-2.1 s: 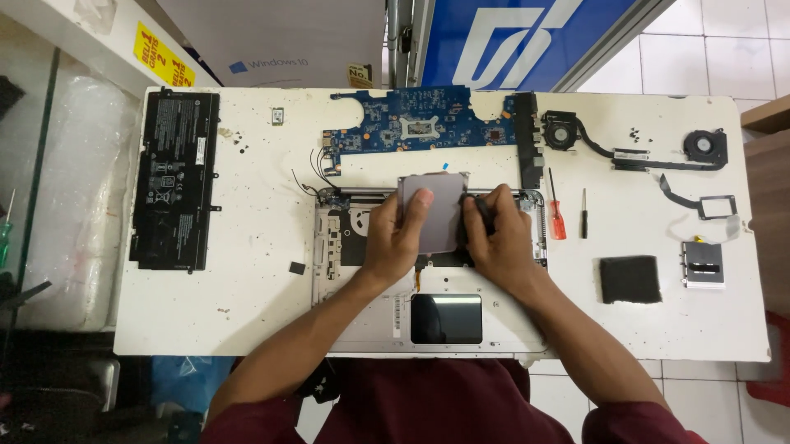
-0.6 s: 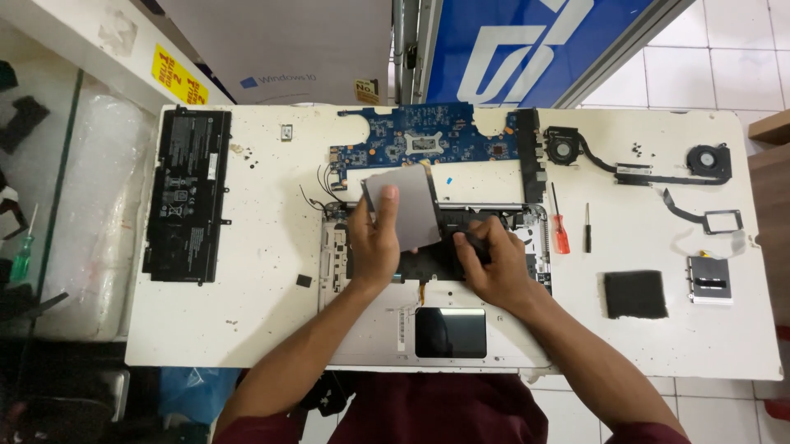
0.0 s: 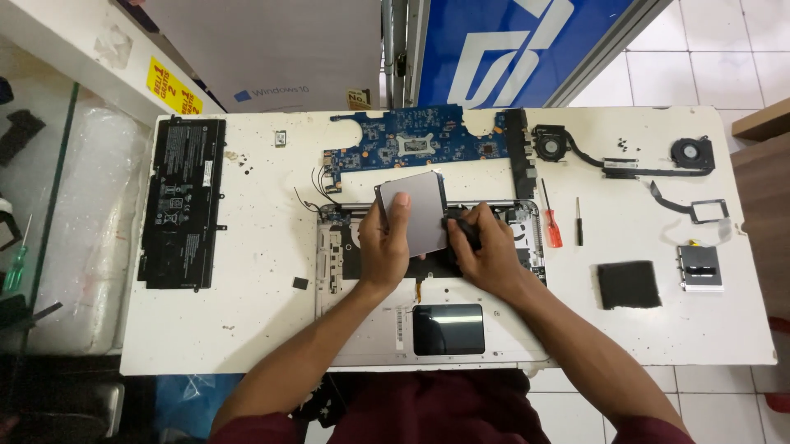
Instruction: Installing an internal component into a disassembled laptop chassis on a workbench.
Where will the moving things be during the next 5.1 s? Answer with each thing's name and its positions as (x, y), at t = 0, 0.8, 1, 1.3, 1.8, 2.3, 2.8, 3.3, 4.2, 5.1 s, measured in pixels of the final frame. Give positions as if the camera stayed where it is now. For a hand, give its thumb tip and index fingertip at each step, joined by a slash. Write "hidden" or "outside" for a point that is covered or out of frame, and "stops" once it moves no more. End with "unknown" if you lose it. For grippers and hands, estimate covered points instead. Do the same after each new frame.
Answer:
grey laptop touchpad: (413, 215) (426, 221) (426, 220) (433, 205) (440, 194) (410, 149) (412, 179) (410, 179) (407, 178) (401, 164)
black foam sponge piece: (468, 232) (476, 233) (476, 230) (487, 223) (490, 217) (460, 168) (462, 190) (460, 196) stops
left hand: (401, 199)/(414, 218) (414, 205)/(429, 182) (419, 201)/(436, 178) (429, 177)/(449, 199) (431, 163)/(439, 193) (400, 121)/(414, 153) (400, 156)/(409, 183) (393, 164)/(404, 185) (394, 162)/(404, 182) (390, 138)/(403, 165)
right hand: (451, 223)/(462, 237) (464, 222)/(473, 236) (464, 218)/(474, 235) (472, 215)/(483, 226) (477, 208)/(485, 221) (447, 156)/(454, 173) (446, 185)/(447, 190) (449, 189)/(450, 191) (443, 190)/(446, 191) (441, 190)/(442, 193)

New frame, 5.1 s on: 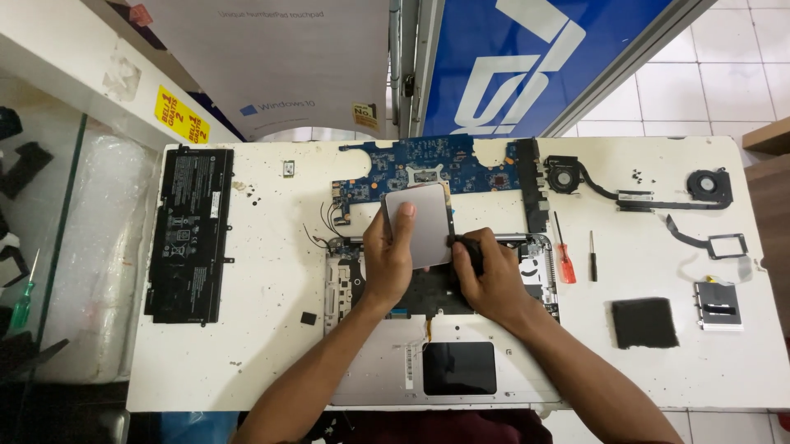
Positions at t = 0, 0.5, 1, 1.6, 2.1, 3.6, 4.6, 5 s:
grey laptop touchpad: (418, 227) (415, 227) (414, 227) (413, 226) (414, 224) (433, 237) (428, 232) (412, 222)
left hand: (407, 202)/(420, 226) (401, 203)/(415, 228) (403, 205)/(417, 227) (399, 202)/(422, 195) (403, 195)/(418, 219) (440, 209)/(441, 243) (424, 211)/(439, 191) (400, 203)/(413, 181)

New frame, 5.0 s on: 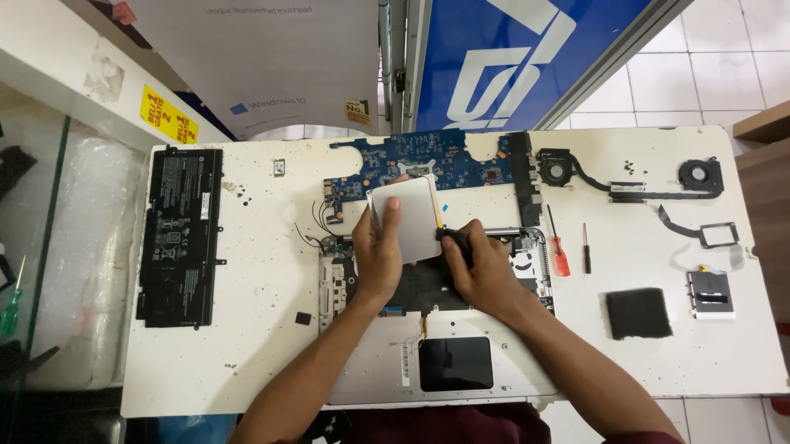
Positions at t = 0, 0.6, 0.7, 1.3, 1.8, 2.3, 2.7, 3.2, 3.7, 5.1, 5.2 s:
grey laptop touchpad: (405, 220) (404, 220) (411, 224) (416, 228) (408, 225) (408, 228) (428, 238) (436, 247) (429, 236) (419, 232) (421, 234)
black foam sponge piece: (459, 244) (460, 246) (467, 244) (468, 244) (465, 245) (466, 247) (479, 239) (489, 232) (477, 238) stops
left hand: (392, 201)/(406, 178) (387, 209)/(403, 205) (402, 200)/(425, 192) (408, 199)/(422, 221) (393, 203)/(412, 188) (398, 207)/(419, 199) (425, 213)/(437, 214) (438, 219)/(431, 252) (419, 216)/(423, 241) (410, 215)/(413, 236) (414, 218)/(416, 242)
right hand: (446, 242)/(457, 249) (446, 242)/(455, 248) (453, 238)/(462, 245) (455, 238)/(461, 244) (453, 238)/(461, 249) (452, 240)/(459, 249) (469, 229)/(477, 240) (482, 221)/(485, 235) (462, 232)/(471, 241) (458, 229)/(455, 233) (460, 229)/(457, 231)

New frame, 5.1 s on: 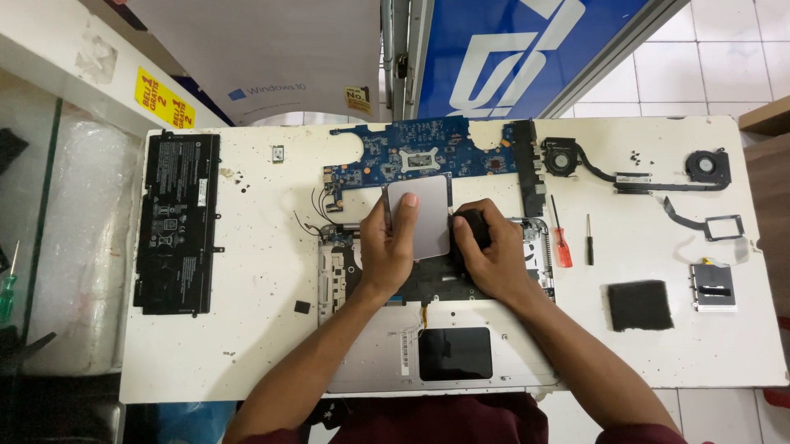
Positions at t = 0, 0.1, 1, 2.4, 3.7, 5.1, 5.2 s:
grey laptop touchpad: (418, 218) (421, 220) (440, 231) (425, 219) (442, 232) stops
black foam sponge piece: (474, 228) (476, 228) (489, 224) (481, 219) (495, 224) stops
left hand: (410, 201)/(412, 223) (414, 204)/(415, 229) (438, 211)/(425, 243) (418, 196)/(418, 226) (446, 208)/(429, 243) stops
right hand: (459, 216)/(456, 220) (461, 216)/(458, 218) (476, 212)/(471, 216) (462, 210)/(457, 216) (472, 221)/(472, 220) (473, 214)/(474, 214) (470, 213)/(469, 219)

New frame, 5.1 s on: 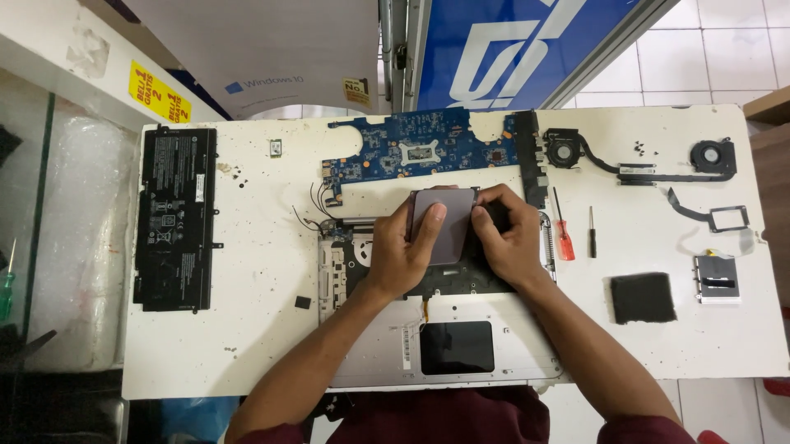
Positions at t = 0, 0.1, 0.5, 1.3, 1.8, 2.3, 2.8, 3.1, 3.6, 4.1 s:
grey laptop touchpad: (441, 227) (442, 227) (443, 228) (444, 227) (445, 229) (438, 223) (437, 221) (422, 211) (391, 196) (436, 225)
black foam sponge piece: (495, 217) (494, 219) (498, 218) (501, 221) (502, 215) (493, 217) (499, 198) (478, 215) (468, 241) (484, 219)
left hand: (441, 203)/(429, 237) (443, 200)/(430, 236) (449, 197)/(433, 235) (441, 202)/(432, 235) (452, 205)/(439, 240) (437, 198)/(428, 231) (428, 203)/(430, 223) (411, 190)/(416, 209) (366, 178)/(382, 186) (424, 205)/(429, 216)
right hand: (475, 208)/(476, 208) (472, 207)/(471, 213) (473, 206)/(471, 215) (486, 214)/(487, 209) (484, 203)/(484, 206) (473, 210)/(477, 216) (504, 185)/(501, 184) (459, 210)/(462, 203) (442, 236)/(445, 237) (493, 193)/(482, 200)

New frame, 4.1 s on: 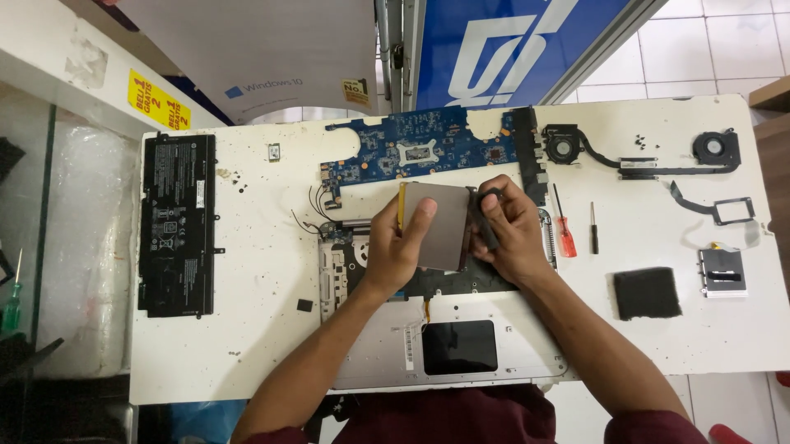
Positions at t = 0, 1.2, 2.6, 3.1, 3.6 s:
grey laptop touchpad: (434, 227) (396, 205) (408, 212) (444, 236) (430, 221)
black foam sponge piece: (483, 220) (465, 238) (468, 241) (501, 217) (496, 226)
left hand: (422, 207)/(428, 218) (379, 183)/(391, 194) (398, 190)/(408, 205) (446, 216)/(433, 243) (429, 209)/(425, 221)
right hand: (491, 194)/(480, 201) (443, 231)/(450, 233) (447, 225)/(458, 238) (490, 195)/(494, 210) (501, 206)/(500, 206)

